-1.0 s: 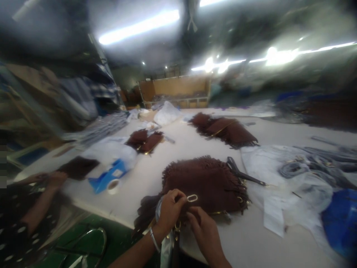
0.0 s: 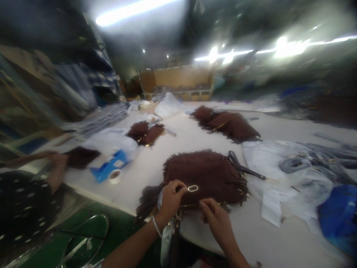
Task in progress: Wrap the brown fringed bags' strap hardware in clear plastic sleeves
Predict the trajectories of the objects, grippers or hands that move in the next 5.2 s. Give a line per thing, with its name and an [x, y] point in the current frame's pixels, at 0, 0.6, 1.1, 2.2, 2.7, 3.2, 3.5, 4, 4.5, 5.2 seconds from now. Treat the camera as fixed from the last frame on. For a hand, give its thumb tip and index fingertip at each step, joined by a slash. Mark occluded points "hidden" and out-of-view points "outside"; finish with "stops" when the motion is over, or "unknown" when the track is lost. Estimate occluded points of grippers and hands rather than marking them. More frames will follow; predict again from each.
brown fringed bag: [204, 183] [204, 183] [207, 181] [211, 180] [208, 180] [205, 178] [203, 178] [204, 178] [203, 183] [200, 181]
left hand: [185, 188]/[186, 190] [186, 188]/[186, 189] [183, 185]/[183, 187] [185, 199]/[184, 189] [182, 189]/[182, 187] [182, 187]/[181, 185] [182, 187]/[181, 185] [181, 187]/[181, 186] [178, 194]/[182, 189] [183, 194]/[185, 195]
right hand: [201, 203]/[199, 208] [195, 209]/[195, 201] [189, 198]/[188, 203] [187, 188]/[187, 195] [193, 185]/[194, 195] [194, 189]/[192, 187] [193, 192]/[192, 188] [190, 190]/[189, 190] [206, 197]/[206, 200] [189, 186]/[187, 185]

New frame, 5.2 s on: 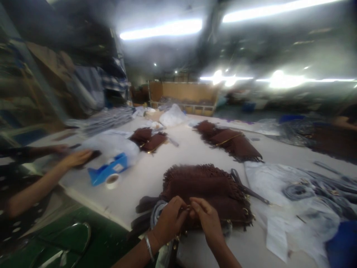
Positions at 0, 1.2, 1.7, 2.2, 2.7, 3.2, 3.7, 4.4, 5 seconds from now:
brown fringed bag: [205, 198] [204, 195] [203, 194] [203, 194] [201, 193] [202, 190] [202, 190] [203, 190] [206, 199]
coiled strap wrapped in plastic: [158, 214] [158, 214] [158, 214] [158, 214] [158, 214] [158, 214] [158, 214] [158, 214] [165, 221]
left hand: [186, 210]/[188, 211] [189, 210]/[189, 213] [189, 212]/[188, 215] [189, 211]/[190, 215] [190, 211]/[191, 216] [191, 210]/[190, 215] [192, 209]/[191, 215] [191, 208]/[192, 215] [162, 211]/[168, 201]
right hand: [193, 201]/[191, 200] [194, 212]/[192, 214] [194, 212]/[192, 214] [194, 212]/[192, 214] [192, 214]/[193, 217] [192, 214]/[196, 217] [192, 213]/[196, 216] [191, 213]/[196, 214] [195, 217]/[195, 215]

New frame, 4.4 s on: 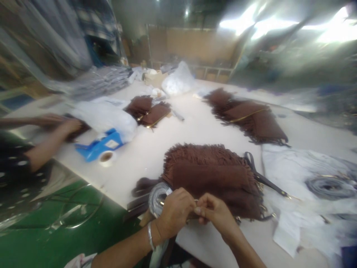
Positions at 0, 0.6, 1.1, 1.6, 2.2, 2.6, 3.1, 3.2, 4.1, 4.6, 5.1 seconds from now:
brown fringed bag: [213, 184] [217, 198] [217, 198] [219, 204] [223, 201] [230, 203] [224, 195] [223, 196] [225, 201] [219, 193] [217, 191]
coiled strap wrapped in plastic: [160, 199] [164, 205] outside outside [200, 222] [200, 209] hidden hidden hidden hidden hidden
left hand: [196, 205]/[195, 211] [160, 200]/[168, 189] outside [192, 207]/[192, 206] [188, 209]/[193, 204] [190, 206]/[194, 204] [192, 207]/[195, 208] [192, 208]/[197, 210] [238, 213]/[253, 209] [232, 210]/[246, 203] [244, 221]/[245, 196]
right hand: [195, 209]/[200, 208] [200, 217]/[200, 211] outside/[191, 264] outside [222, 225]/[212, 220] [223, 210]/[218, 207] [214, 200]/[217, 195] [208, 201]/[211, 192] [243, 228]/[247, 224] [220, 224]/[220, 224] [231, 237]/[227, 230]

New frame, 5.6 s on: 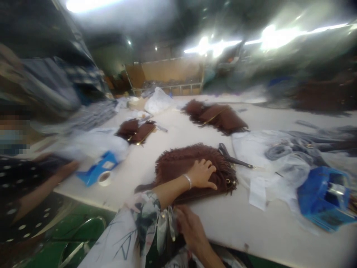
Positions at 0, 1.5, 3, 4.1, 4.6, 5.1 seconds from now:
brown fringed bag: [192, 177] hidden [140, 151] stops
brown fringed bag: hidden [193, 180] [191, 176] [192, 175] [190, 174] [188, 172]
right hand: [181, 210]/[179, 211] [186, 171]/[187, 166] [218, 167]/[208, 159] [169, 193]/[173, 189] unknown

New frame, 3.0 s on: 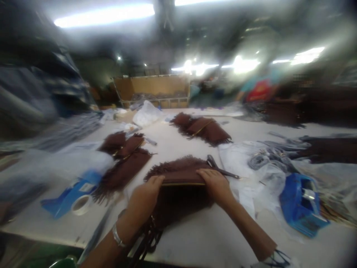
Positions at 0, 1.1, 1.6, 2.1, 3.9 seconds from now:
left hand: [152, 190]/[162, 180] [156, 199]/[165, 194] unknown
right hand: [207, 182]/[196, 174] [158, 218]/[162, 212] unknown

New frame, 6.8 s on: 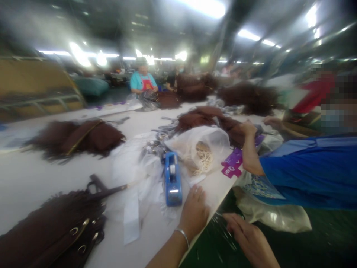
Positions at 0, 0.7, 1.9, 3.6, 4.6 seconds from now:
brown fringed bag: [56, 235] [56, 235] [56, 235] [56, 235] outside
left hand: [209, 208]/[208, 193] [196, 203]/[202, 197] [188, 204]/[198, 187] outside outside
right hand: [227, 219]/[225, 225] [188, 165]/[190, 170] unknown

